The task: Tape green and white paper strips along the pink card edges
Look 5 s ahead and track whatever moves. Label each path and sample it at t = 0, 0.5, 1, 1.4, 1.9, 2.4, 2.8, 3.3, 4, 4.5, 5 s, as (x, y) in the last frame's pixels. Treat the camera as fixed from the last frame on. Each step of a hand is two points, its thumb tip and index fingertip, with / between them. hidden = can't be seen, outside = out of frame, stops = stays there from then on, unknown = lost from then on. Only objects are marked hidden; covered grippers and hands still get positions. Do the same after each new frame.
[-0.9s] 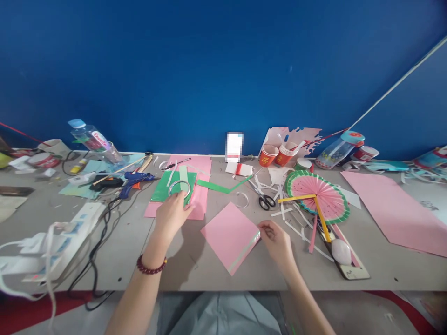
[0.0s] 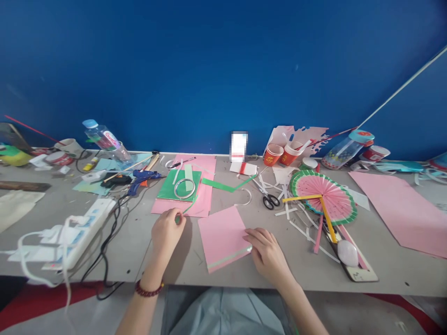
pink square card with taped edge: (224, 238) (240, 216) (241, 213) (241, 213) (241, 213) (241, 213) (241, 213) (240, 217) (249, 237) (245, 242) (240, 236)
narrow green paper strip: (184, 213) (212, 228) (241, 231) (244, 233) (251, 233) (257, 252) (278, 276) (315, 298) (298, 270) (268, 239) (279, 247)
left hand: (179, 216)/(181, 216) (202, 233)/(203, 233) (224, 238)/(228, 238) (228, 240)/(232, 238) (230, 238)/(238, 236) (240, 261)/(247, 265) (235, 245)/(242, 239) (231, 241)/(241, 228) (254, 224)/(250, 206) (251, 227)/(247, 210) (245, 214)/(243, 207)
right hand: (257, 246)/(242, 239) (265, 237)/(253, 226) (260, 230)/(255, 221) (262, 225)/(257, 220) (264, 229)/(264, 226) (274, 240)/(274, 235) (283, 244)/(281, 236) (288, 241)/(287, 237) (275, 224)/(275, 222) (270, 215)/(269, 213) (291, 217)/(292, 212)

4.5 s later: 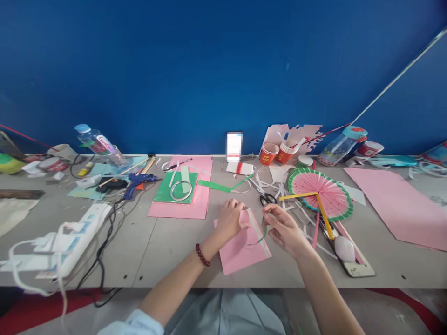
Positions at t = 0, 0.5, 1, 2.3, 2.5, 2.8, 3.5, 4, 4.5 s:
pink square card with taped edge: (242, 242) (237, 237) (234, 228) (231, 230) (232, 230) (233, 231) (237, 232) (238, 234) (239, 235)
narrow green paper strip: (263, 238) (271, 243) hidden hidden (232, 214) hidden hidden hidden (234, 188)
left hand: (249, 227)/(244, 210) (242, 214)/(241, 207) (234, 201)/(236, 200) (230, 199)/(229, 203) (230, 199)/(230, 203) (231, 200)/(231, 204) (239, 206)/(238, 204) (235, 205)/(237, 205) (223, 197)/(229, 193)
right hand: (266, 214)/(265, 212) (286, 215)/(287, 211) (267, 198)/(266, 189) (255, 206)/(255, 200) (258, 207)/(259, 205) (255, 208)/(256, 206) (241, 199)/(240, 199) (240, 198)/(237, 197) (238, 186)/(233, 186)

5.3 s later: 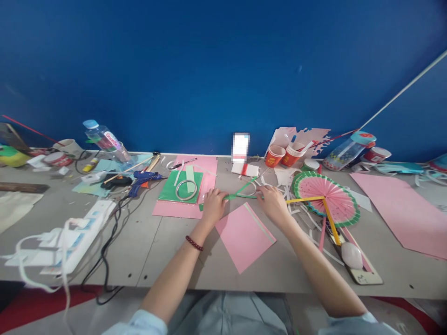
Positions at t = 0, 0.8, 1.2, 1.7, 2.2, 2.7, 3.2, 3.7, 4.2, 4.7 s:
narrow green paper strip: (244, 196) (257, 199) stops
wide green paper strip: (225, 197) (226, 198) (226, 198) (227, 193) (242, 208) (248, 207) (233, 190) (225, 172) (228, 174) (229, 175)
black-handled scissors: hidden (273, 198) (278, 192) (288, 192) (265, 200) (277, 195) (260, 202) (252, 212) (251, 209) (248, 210)
left hand: (226, 200)/(229, 196) (225, 199)/(225, 200) (223, 200)/(226, 197) (226, 194)/(230, 189) (247, 206)/(244, 201) (247, 212)/(246, 215) (234, 194)/(226, 195) (235, 186)/(227, 187) (234, 187)/(226, 184) (237, 190)/(229, 187)
right hand: (259, 194)/(256, 192) (273, 201)/(275, 200) (276, 193)/(282, 186) (273, 189)/(281, 189) (249, 204)/(255, 199) (263, 193)/(271, 193) (247, 206)/(252, 204) (239, 219)/(245, 215) stops

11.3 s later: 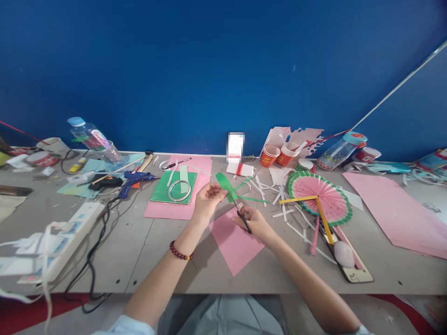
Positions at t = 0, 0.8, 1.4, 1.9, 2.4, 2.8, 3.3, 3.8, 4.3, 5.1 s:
left hand: (229, 191)/(221, 189) (229, 191)/(221, 189) (222, 186)/(220, 187) (222, 186)/(219, 192) (227, 189)/(223, 195) (228, 190)/(223, 195) (227, 190)/(224, 195) (227, 190)/(224, 195) (228, 191)/(224, 196) (233, 195)/(229, 200)

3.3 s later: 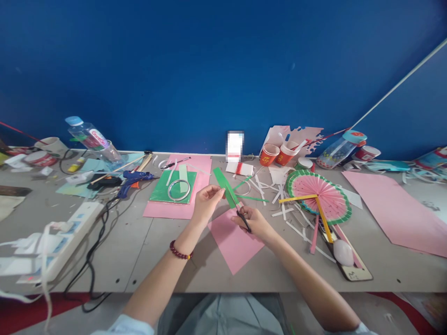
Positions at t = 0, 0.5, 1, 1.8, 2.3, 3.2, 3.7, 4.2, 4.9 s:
wide green paper strip: (226, 186) (225, 186) (226, 187) (229, 189) (230, 189) (226, 191) (227, 193) stops

